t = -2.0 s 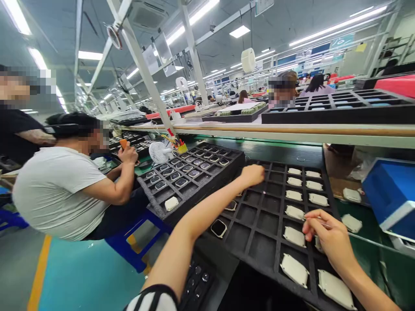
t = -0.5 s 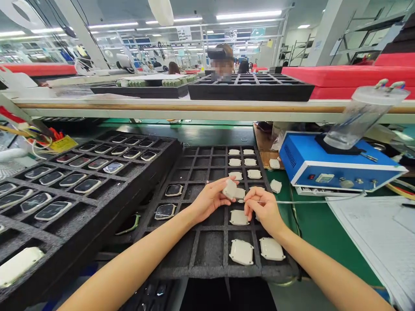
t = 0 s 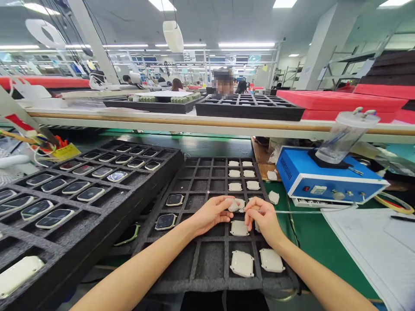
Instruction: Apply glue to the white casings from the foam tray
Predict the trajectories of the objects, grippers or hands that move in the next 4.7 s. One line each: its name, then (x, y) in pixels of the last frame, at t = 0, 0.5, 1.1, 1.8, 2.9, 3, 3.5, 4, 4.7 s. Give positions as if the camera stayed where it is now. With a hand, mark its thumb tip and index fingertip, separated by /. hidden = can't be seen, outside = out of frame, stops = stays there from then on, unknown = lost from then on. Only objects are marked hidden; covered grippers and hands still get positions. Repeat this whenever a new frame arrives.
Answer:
white watch casing: (234, 206) (236, 208) (238, 213) stops
thin dispenser tube with nozzle: (292, 212) (290, 212) (285, 210) (283, 209) (288, 209) stops
left hand: (234, 201)/(239, 200) (235, 200)/(243, 200) (241, 205)/(246, 202) (241, 206)/(246, 202) (242, 208)/(249, 204) (242, 208)/(249, 204) (242, 208)/(250, 206) (242, 207)/(250, 208) (241, 208)/(250, 204)

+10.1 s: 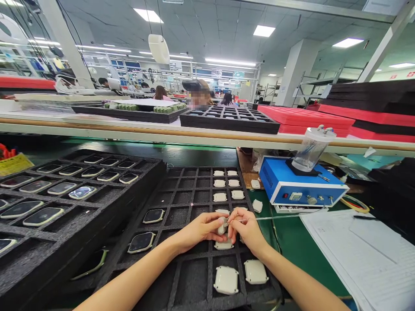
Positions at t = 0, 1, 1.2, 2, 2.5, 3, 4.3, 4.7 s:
white watch casing: (222, 226) (223, 225) (222, 225) (221, 221) (207, 217) (184, 255) (192, 286) (192, 286)
white watch casing: (154, 216) (154, 216) (154, 216) (154, 216) (154, 216) (154, 216) (159, 215) (200, 200)
thin dispenser tube with nozzle: (271, 217) (270, 216) (270, 217) (285, 227) (284, 225) (283, 225) (278, 223) (277, 222)
left hand: (226, 220)/(234, 217) (225, 220)/(234, 214) (225, 220)/(233, 213) (222, 213)/(230, 213) (207, 204)/(222, 213) (191, 273)/(196, 255) (163, 221)/(164, 215) (199, 207)/(201, 189)
right hand: (231, 225)/(230, 222) (232, 224)/(231, 222) (233, 224)/(231, 221) (241, 216)/(242, 215) (242, 214)/(242, 214) (239, 216)/(239, 217) (235, 218)/(237, 219) (234, 221)/(235, 221)

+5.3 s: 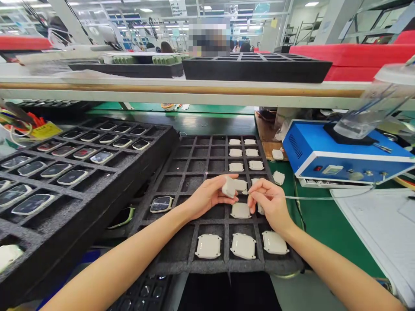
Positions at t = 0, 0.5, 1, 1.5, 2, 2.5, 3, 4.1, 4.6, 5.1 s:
white watch casing: (230, 187) (221, 196) (222, 190) (233, 192) (239, 194) stops
thin dispenser tube with nozzle: (302, 198) (299, 196) (301, 196) (297, 196) (292, 194) (291, 194) (290, 195) (292, 194) (299, 193) (300, 194)
left hand: (229, 179)/(238, 176) (225, 180)/(240, 190) (221, 174)/(238, 181) (234, 188)/(243, 183) (239, 194)/(247, 184) stops

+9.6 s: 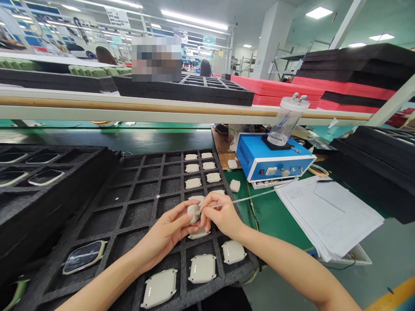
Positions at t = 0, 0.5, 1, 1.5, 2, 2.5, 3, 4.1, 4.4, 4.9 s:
white watch casing: (194, 213) (168, 217) (169, 239) (171, 244) stops
white watch casing: (84, 257) (84, 257) (84, 257) (88, 258) (125, 220) (188, 211) (192, 214) stops
thin dispenser tube with nozzle: (246, 198) (253, 200) (253, 200) (251, 202) (250, 202) (247, 202) (238, 202) (240, 200) (245, 196) (247, 197)
left hand: (196, 211)/(202, 201) (174, 213)/(182, 212) (174, 240)/(186, 229) (83, 272)/(98, 253) (121, 240)/(132, 200) (192, 223)/(192, 205) (196, 227)/(195, 209) stops

